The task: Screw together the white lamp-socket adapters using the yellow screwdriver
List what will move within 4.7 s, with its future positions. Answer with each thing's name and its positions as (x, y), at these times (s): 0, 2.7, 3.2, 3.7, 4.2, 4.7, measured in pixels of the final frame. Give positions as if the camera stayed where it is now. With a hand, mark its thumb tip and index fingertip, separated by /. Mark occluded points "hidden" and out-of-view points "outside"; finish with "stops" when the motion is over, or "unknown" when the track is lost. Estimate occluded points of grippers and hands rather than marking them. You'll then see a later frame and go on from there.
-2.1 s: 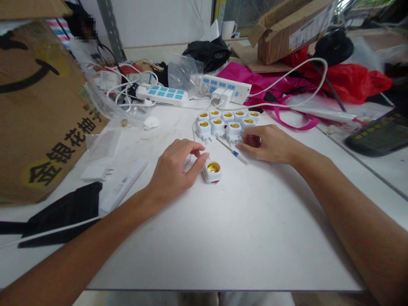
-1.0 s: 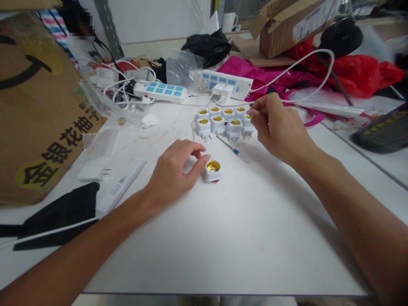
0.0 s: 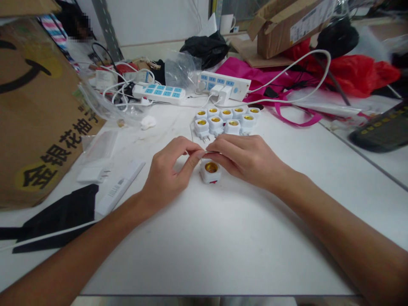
white lamp-socket adapter: (211, 171) (209, 170) (204, 165) (208, 168) (204, 165) (205, 165)
yellow and black screwdriver: hidden (254, 118) (255, 117) (242, 114) (248, 109) (230, 129)
left hand: (202, 153)/(202, 157) (217, 180)/(215, 164) (213, 171)/(214, 156) (216, 175)/(215, 160) (211, 172)/(213, 156) (211, 172)/(215, 157)
right hand: (210, 156)/(212, 157) (242, 117)/(244, 113) (242, 114)/(242, 108) (232, 117)/(237, 115) (245, 101)/(249, 106) (220, 133)/(227, 109)

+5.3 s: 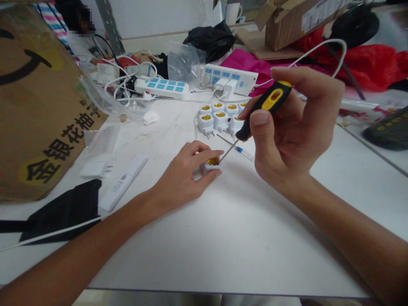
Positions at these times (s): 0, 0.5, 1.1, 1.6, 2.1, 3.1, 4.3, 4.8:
white lamp-socket adapter: (211, 165) (216, 168) (216, 168) (216, 169) (214, 165) (193, 138) (208, 161) (207, 159)
yellow and black screwdriver: (258, 110) (242, 126) (242, 126) (241, 126) (264, 107) (241, 135) (236, 134) (225, 131)
thin clear and blue screwdriver: (238, 149) (238, 149) (238, 149) (238, 149) (238, 149) hidden hidden (251, 121)
left hand: (218, 170)/(227, 155) (223, 175)/(228, 163) (224, 177)/(226, 164) (225, 178)/(227, 164) (221, 172)/(226, 155) (199, 145)/(192, 132) (217, 167)/(216, 157) (213, 167)/(212, 152)
right hand: (257, 113)/(270, 76) (229, 141)/(239, 97) (229, 140)/(238, 97) (230, 139)/(239, 96) (258, 114)/(272, 79) (228, 138)/(232, 136) (224, 140)/(232, 140) (244, 111)/(257, 120)

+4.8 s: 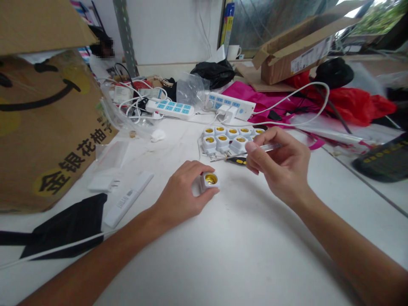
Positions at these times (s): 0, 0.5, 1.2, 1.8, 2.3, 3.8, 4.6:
white lamp-socket adapter: (210, 181) (210, 183) (213, 185) (212, 186) (213, 186) (216, 192) (216, 192)
thin clear and blue screwdriver: (250, 151) (236, 170) (234, 171) (234, 171) (235, 170) (232, 175) (231, 173)
left hand: (215, 189)/(215, 174) (217, 191)/(218, 176) (217, 192)/(222, 177) (217, 192)/(221, 179) (218, 192)/(221, 181) (220, 199)/(227, 182) (221, 201)/(227, 186)
right hand: (244, 144)/(256, 151) (223, 170)/(234, 168) (225, 172)/(230, 171) (226, 169)/(230, 170) (227, 168)/(231, 169) (235, 171)/(225, 154) (233, 171)/(219, 150)

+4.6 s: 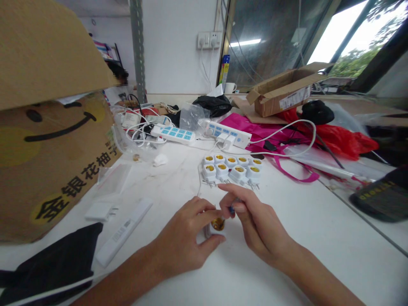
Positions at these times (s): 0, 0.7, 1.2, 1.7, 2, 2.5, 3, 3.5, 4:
white lamp-socket adapter: (217, 227) (217, 230) (216, 225) (216, 225) (217, 225) (217, 225) (217, 225) (217, 226) (214, 179)
thin clear and blue screwdriver: (231, 210) (228, 206) (226, 207) (230, 204) (230, 206) (227, 207) (226, 208) (227, 203) (286, 160)
left hand: (221, 238)/(227, 222) (224, 242)/(227, 226) (222, 236)/(222, 221) (221, 235)/(226, 214) (220, 235)/(226, 212) (219, 235)/(224, 217) (219, 235)/(224, 217) (216, 234)/(225, 217) (217, 185)/(217, 169)
right hand: (233, 208)/(219, 186) (230, 204)/(213, 189) (224, 203)/(220, 206) (227, 200)/(228, 197) (226, 203)/(228, 200) (224, 207)/(222, 204) (225, 208)/(221, 205) (220, 198)/(224, 198) (307, 152)/(294, 159)

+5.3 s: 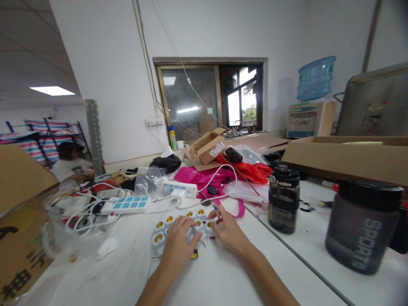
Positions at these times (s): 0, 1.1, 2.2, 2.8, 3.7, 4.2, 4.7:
white lamp-socket adapter: (198, 225) (198, 225) (184, 278) outside outside outside (179, 305)
white lamp-socket adapter: (211, 228) (205, 228) stops
yellow and black screwdriver: (194, 254) (194, 254) hidden hidden (196, 252) (202, 229) (179, 231)
thin clear and blue screwdriver: (215, 207) hidden hidden (162, 269) (169, 267) stops
left hand: (197, 234)/(197, 228) (197, 233)/(195, 223) (172, 290)/(177, 257) outside outside outside outside/(175, 292)
right hand: (210, 224)/(216, 220) (199, 231)/(214, 227) (174, 262)/(179, 266) (170, 270)/(169, 271) (180, 249)/(182, 249) (186, 223)/(198, 226) (159, 229)/(166, 226)

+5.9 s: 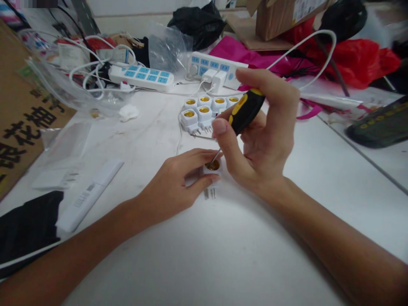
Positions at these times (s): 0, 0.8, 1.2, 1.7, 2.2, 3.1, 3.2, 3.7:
white lamp-socket adapter: (212, 169) (211, 171) (211, 174) (209, 179) stops
yellow and black screwdriver: (241, 116) (249, 118) (250, 117) (249, 125) (250, 125) (248, 133) (249, 131) (238, 132)
left hand: (217, 177)/(226, 159) (214, 177)/(222, 166) (217, 183)/(219, 166) (214, 190)/(224, 172) (216, 190)/(225, 171) (215, 188)/(224, 170) (215, 187)/(224, 172) (214, 187)/(222, 177)
right hand: (216, 129)/(231, 82) (221, 127)/(235, 77) (223, 131)/(245, 76) (224, 141)/(242, 84) (226, 142)/(243, 80) (221, 144)/(236, 87) (221, 144)/(236, 85) (205, 148)/(221, 97)

